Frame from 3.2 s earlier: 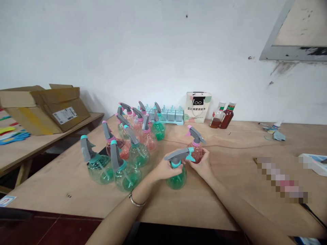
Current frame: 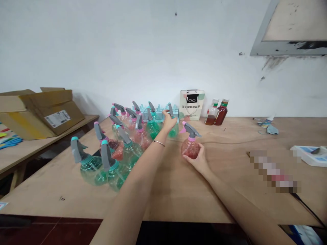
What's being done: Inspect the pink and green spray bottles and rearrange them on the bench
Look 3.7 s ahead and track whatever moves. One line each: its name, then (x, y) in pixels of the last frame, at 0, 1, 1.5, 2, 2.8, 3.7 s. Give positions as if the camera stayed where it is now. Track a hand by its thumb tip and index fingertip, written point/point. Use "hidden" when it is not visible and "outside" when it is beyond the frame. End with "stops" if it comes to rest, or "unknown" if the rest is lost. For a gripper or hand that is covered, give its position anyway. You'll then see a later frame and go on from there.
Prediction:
green spray bottle: (173, 125) (167, 121) stops
pink spray bottle: (190, 146) (189, 146) (186, 144) (183, 153) (180, 162) (182, 149)
left hand: (178, 118)/(171, 110) (175, 155)/(175, 146) (176, 158)/(176, 149) stops
right hand: (184, 156)/(196, 144) (188, 142)/(193, 124) (185, 124)/(181, 123) (188, 125)/(185, 127) (175, 137)/(172, 142) (181, 128)/(180, 131)

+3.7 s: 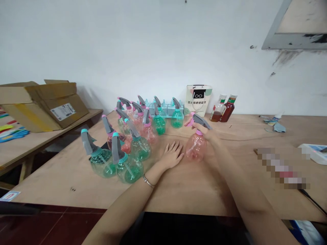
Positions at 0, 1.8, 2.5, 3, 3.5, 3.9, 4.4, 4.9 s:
pink spray bottle: (196, 144) (189, 114) stops
green spray bottle: (139, 146) (138, 145) (195, 140) (192, 148) (188, 152) (198, 150) (197, 151) (194, 149)
left hand: (184, 154)/(183, 145) (181, 151)/(180, 146) (184, 158)/(183, 152) unknown
right hand: (191, 123)/(190, 125) (137, 144)/(143, 130) (193, 105)/(189, 114) (187, 114)/(176, 114) (181, 121)/(178, 122) (188, 124)/(186, 126) (192, 131)/(187, 131) (186, 129)/(183, 129)

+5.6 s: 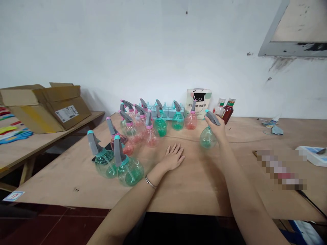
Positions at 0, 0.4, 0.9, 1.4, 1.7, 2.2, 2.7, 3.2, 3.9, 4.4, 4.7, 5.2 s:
green spray bottle: (208, 135) (208, 132) (204, 119) stops
pink spray bottle: (151, 135) (151, 135) (151, 135) (151, 135) (150, 136) (155, 139) (185, 153) (191, 169) (185, 171) (185, 168) (185, 170) (198, 148)
right hand: (205, 118)/(206, 117) (206, 123)/(212, 120) (200, 126)/(213, 122) (180, 130)/(182, 128) (140, 129)/(151, 115) (149, 129)/(153, 118) (189, 137)/(181, 130) (188, 142)/(186, 144) (188, 137)/(185, 141) (189, 136)/(186, 139) (187, 139)/(186, 142) (202, 129)/(200, 128)

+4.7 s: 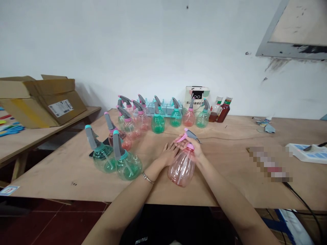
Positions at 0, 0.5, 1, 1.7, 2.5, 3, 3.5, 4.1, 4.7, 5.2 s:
pink spray bottle: (182, 165) (196, 144) (216, 131) (216, 118) stops
green spray bottle: (128, 164) (128, 164) (128, 164) (128, 164) (127, 166) (184, 145) (187, 157) (190, 168) (188, 170) (189, 171)
right hand: (185, 135)/(184, 138) (200, 126)/(198, 125) (212, 127)/(221, 122) (210, 123)/(222, 121) (102, 170)/(113, 130) (188, 123)/(181, 124) (189, 135)/(184, 135) (191, 137)/(186, 139) (191, 139)/(187, 141) (191, 140)/(186, 141)

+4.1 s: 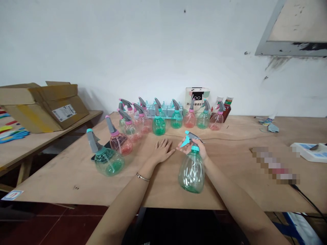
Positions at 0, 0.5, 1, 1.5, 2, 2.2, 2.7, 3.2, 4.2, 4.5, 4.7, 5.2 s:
green spray bottle: (192, 169) (190, 172) (190, 173) (210, 148) (222, 132) (222, 129) (223, 127) stops
green spray bottle: (159, 123) (159, 123) (160, 124) (162, 124) (164, 133) (164, 134) (169, 138) (180, 150) (189, 176) (192, 179) (189, 177) (187, 176)
left hand: (175, 149)/(171, 141) (175, 150)/(171, 141) (166, 135)/(160, 130) (165, 127)/(157, 122) (166, 137)/(160, 128) (168, 139)/(162, 130) (173, 142)/(166, 134) (185, 161)/(178, 146) (170, 149)/(166, 141) stops

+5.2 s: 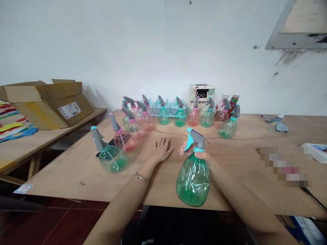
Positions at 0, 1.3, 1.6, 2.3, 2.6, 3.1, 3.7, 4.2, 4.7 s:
green spray bottle: (193, 177) (235, 141) (234, 139) (239, 138) stops
green spray bottle: (112, 157) (112, 157) (112, 157) (112, 157) (117, 157) (187, 144) (198, 163) (198, 173) (196, 175)
left hand: (173, 147)/(170, 140) (174, 147)/(169, 140) (173, 148)/(169, 140) (101, 154)/(82, 144) (125, 161)/(117, 149) (193, 155)/(182, 141) (177, 145)/(173, 138) (178, 148)/(174, 140) (149, 132)/(142, 125)
right hand: (195, 154)/(184, 148) (239, 129)/(245, 125) (235, 130)/(249, 123) (238, 138)/(260, 128) (235, 140)/(254, 131) (190, 141)/(191, 123) (200, 133)/(193, 134) (198, 143)/(193, 143) (198, 147)/(194, 147)

